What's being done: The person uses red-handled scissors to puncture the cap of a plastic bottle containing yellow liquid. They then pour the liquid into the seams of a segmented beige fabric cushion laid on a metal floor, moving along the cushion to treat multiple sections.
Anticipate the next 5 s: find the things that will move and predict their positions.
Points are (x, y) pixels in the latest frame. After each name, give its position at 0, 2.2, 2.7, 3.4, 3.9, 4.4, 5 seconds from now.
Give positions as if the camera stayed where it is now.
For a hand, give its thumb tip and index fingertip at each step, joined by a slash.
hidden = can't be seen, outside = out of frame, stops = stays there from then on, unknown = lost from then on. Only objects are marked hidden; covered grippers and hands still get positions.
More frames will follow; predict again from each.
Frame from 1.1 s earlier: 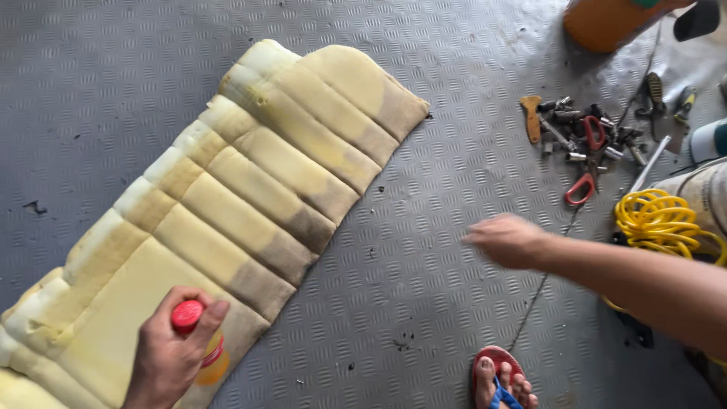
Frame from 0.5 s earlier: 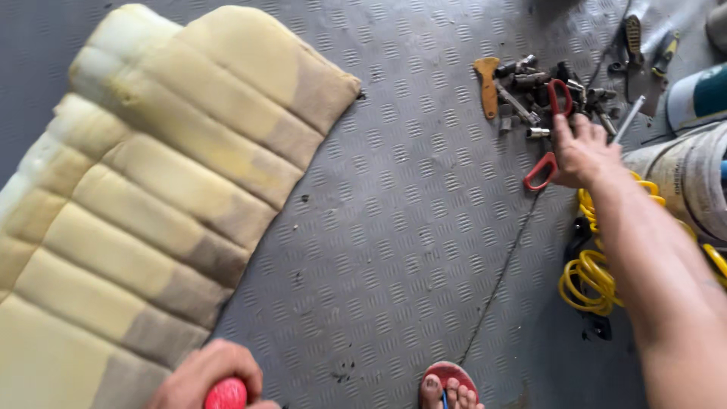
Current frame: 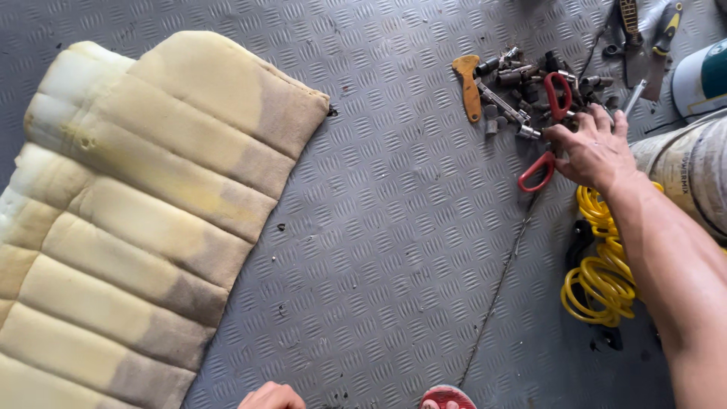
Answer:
red-handled scissors: (550, 135) (590, 88) (666, 185) hidden hidden hidden hidden
left hand: (298, 403)/(292, 408) (309, 391)/(302, 396) (191, 380)/(194, 375) outside outside outside outside
right hand: (551, 162)/(547, 133) (542, 109)/(564, 91) (368, 306)/(331, 261) outside outside outside outside

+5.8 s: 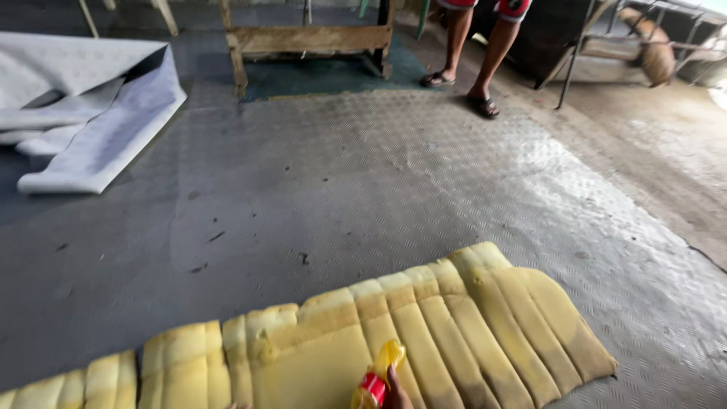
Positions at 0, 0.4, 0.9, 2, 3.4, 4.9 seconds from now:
plastic bottle of yellow liquid with red cap: (379, 375) (380, 392) (290, 372) (360, 358) outside (201, 406)
segmented beige foam cushion: (97, 389) outside outside outside outside outside
left hand: outside/(260, 376) outside outside outside outside outside
right hand: (390, 357)/(367, 363) (384, 372)/(362, 383) (301, 363)/(296, 357) (380, 350)/(365, 347) outside outside/(198, 385)

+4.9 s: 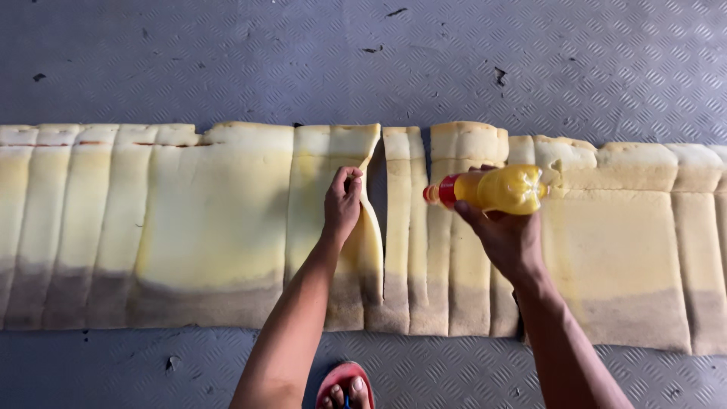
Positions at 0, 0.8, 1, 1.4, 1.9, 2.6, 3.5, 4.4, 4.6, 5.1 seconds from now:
plastic bottle of yellow liquid with red cap: (488, 190) (510, 170) (519, 170) (523, 190) (517, 194) (494, 171) (511, 174) (535, 181) (533, 181) (524, 185)
left hand: (358, 178)/(360, 174) (361, 176)/(362, 172) (359, 175)/(361, 171) (358, 174)/(360, 172) (358, 175)/(361, 173) (374, 178)/(367, 170) (377, 179)/(369, 170) (364, 187)/(369, 157) (366, 187)/(368, 157) (374, 186)/(363, 151)
right hand: (463, 202)/(482, 169) (502, 169)/(513, 152) (511, 166)/(516, 155) (537, 180)/(525, 176) (533, 183)/(523, 180) (473, 190)/(489, 166) (513, 171)/(510, 162) (555, 174)/(537, 163) (551, 175)/(533, 164) (541, 176)/(528, 167)

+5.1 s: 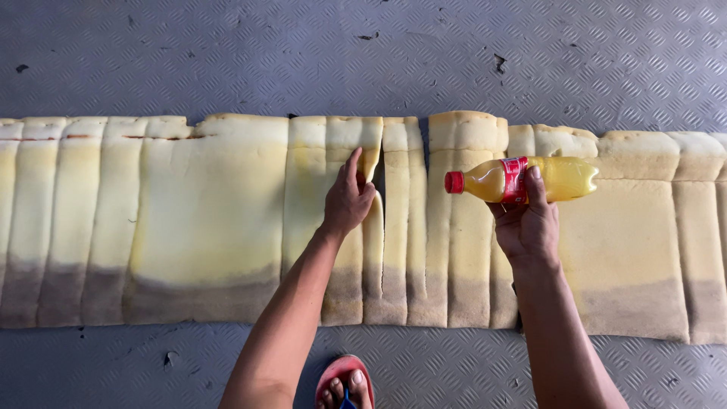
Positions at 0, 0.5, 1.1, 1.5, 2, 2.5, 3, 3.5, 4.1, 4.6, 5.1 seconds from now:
plastic bottle of yellow liquid with red cap: (523, 181) (519, 179) (500, 153) (485, 155) (492, 146) (485, 147) (480, 137) (467, 121) (475, 142) (465, 141) (460, 163)
segmented beige foam cushion: (261, 220) (255, 213) (265, 206) (233, 213) (239, 214) (235, 214) (233, 213) (227, 215) (229, 215) (231, 215) (237, 217)
left hand: (370, 182)/(358, 147) (377, 148)/(372, 98) (348, 168)/(349, 153) (354, 183)/(354, 166) (359, 181)/(363, 168) (354, 179)/(361, 166) (353, 174)/(357, 162) (352, 168)/(357, 157) (343, 166)/(346, 151) (330, 177)/(334, 163) (319, 175)/(323, 161)
right hand: (539, 171)/(527, 162) (540, 170)/(519, 164) (512, 150)/(494, 139) (499, 152)/(477, 143) (497, 148)/(495, 139) (484, 150)/(489, 132) (476, 141)/(484, 127) (455, 132)/(466, 115) (463, 144)/(474, 124) (455, 141)/(457, 130) (448, 166)/(458, 143)

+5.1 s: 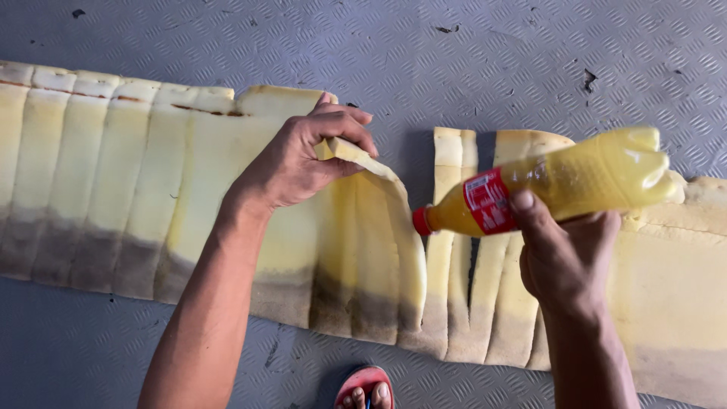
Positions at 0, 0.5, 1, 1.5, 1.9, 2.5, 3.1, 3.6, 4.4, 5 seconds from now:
plastic bottle of yellow liquid with red cap: (545, 185) (538, 184) (532, 202) (527, 198) (533, 214) (538, 164) (504, 129) (489, 105) (524, 192) (515, 238)
segmented beige foam cushion: (267, 209) (269, 209) (269, 206) (268, 207) (269, 207) (258, 214) (236, 207) (235, 207) (265, 207) (277, 202)
left hand: (362, 171)/(370, 157) (361, 164)/(364, 152) (357, 154)/(360, 143) (355, 152)/(355, 141) (354, 150)/(355, 137) (356, 156)/(359, 144) (356, 160)/(360, 144) (358, 160)/(359, 147) (352, 132)/(354, 115) (352, 130)/(354, 110)
right hand: (531, 188)/(545, 159) (513, 194)/(530, 164) (500, 213)/(521, 184) (495, 217)/(513, 186) (497, 222)/(521, 191) (483, 178)/(520, 139) (451, 144)/(484, 115) (417, 126)/(452, 91) (496, 203)/(510, 184) (489, 246)/(511, 223)

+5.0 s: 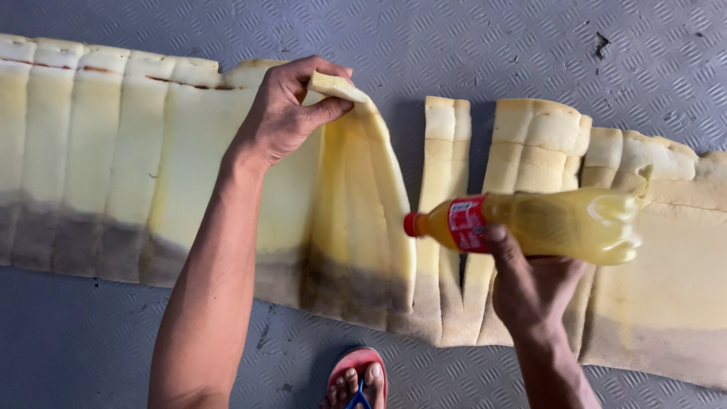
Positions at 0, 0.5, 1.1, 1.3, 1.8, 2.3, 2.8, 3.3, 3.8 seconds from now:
plastic bottle of yellow liquid with red cap: (523, 224) (511, 224) (504, 265) (508, 279) (492, 289) (505, 248) (513, 204) (515, 251) (502, 222)
left hand: (350, 107)/(352, 84) (349, 109)/(349, 89) (344, 104)/(343, 87) (343, 103)/(341, 88) (340, 97)/(336, 84) (343, 100)/(339, 87) (345, 103)/(343, 90) stops
right hand: (495, 232)/(517, 207) (491, 234)/(503, 214) (498, 268)/(502, 254) (505, 276)/(506, 261) (482, 284)/(491, 266) (490, 251)/(498, 230) (490, 222)/(501, 201) (496, 252)/(502, 237) (469, 232)/(490, 198)

